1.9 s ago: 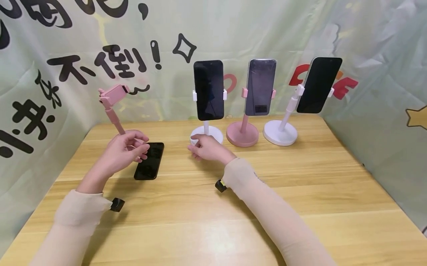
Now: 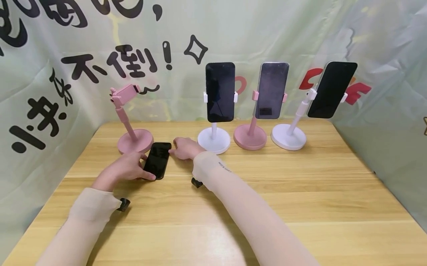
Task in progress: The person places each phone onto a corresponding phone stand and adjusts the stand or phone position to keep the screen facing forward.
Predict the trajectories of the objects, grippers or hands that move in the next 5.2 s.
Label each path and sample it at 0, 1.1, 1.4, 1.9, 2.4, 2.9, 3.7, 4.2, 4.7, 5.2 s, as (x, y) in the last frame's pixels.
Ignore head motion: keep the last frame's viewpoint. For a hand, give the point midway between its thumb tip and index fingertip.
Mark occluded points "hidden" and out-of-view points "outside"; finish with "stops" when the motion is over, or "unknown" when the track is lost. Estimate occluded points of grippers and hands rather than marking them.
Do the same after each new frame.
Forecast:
black smartphone: (157, 160) (161, 163) (164, 164) (169, 161) (171, 161) (173, 161) (177, 160) (179, 157) (181, 153) (183, 150)
left hand: (154, 170) (158, 175) (161, 178) (167, 176) (169, 175) (170, 176) (175, 175) (171, 164) (154, 144) (127, 111)
right hand: (174, 146) (172, 149) (175, 151) (177, 147) (177, 149) (177, 148) (182, 147) (183, 143) (187, 137) (189, 133)

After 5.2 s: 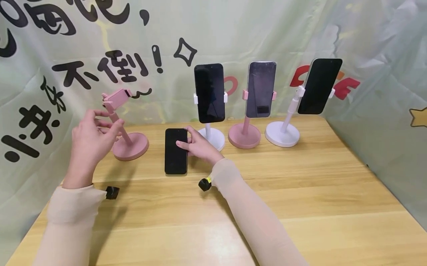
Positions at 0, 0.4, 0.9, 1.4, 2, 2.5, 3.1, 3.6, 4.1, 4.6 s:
black smartphone: (176, 151) (176, 149) (173, 147) (170, 145) (165, 141) (160, 135) (161, 130) (166, 119) (168, 113) (171, 108)
pink phone stand: (119, 126) (119, 126) (120, 125) (120, 127) (127, 129) (137, 133) (148, 142) (157, 146) (157, 148) (157, 150)
left hand: (119, 115) (111, 100) (114, 100) (113, 102) (116, 110) (122, 118) (129, 126) (135, 132) stops
right hand: (182, 135) (181, 132) (179, 130) (176, 128) (170, 123) (166, 119) (169, 113) (179, 102) (183, 96) (188, 92)

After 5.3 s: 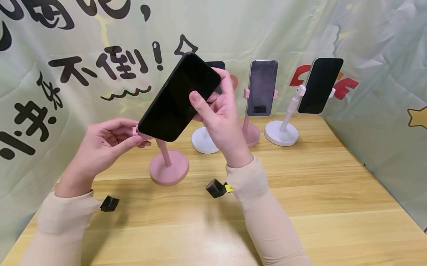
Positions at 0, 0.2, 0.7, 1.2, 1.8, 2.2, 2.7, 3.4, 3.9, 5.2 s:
black smartphone: (178, 98) (180, 95) (177, 95) (174, 97) (167, 101) (165, 102) (159, 107) (155, 121) (156, 124) (158, 136)
pink phone stand: (164, 150) (168, 153) (169, 153) (169, 153) (168, 154) stops
left hand: (144, 136) (147, 141) (149, 143) (149, 144) (153, 142) (152, 141) (151, 144) (150, 149) (150, 148) (146, 149)
right hand: (200, 83) (202, 81) (198, 83) (192, 86) (178, 88) (175, 89) (167, 90) (159, 108) (159, 110) (171, 116)

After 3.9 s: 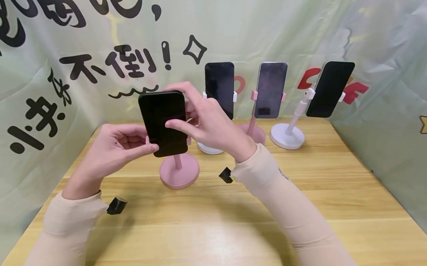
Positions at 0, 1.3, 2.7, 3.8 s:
black smartphone: (165, 123) (165, 135) (165, 127) (165, 130)
left hand: (157, 147) (154, 148) (156, 136) (150, 128)
right hand: (168, 109) (180, 116) (181, 148) (180, 151)

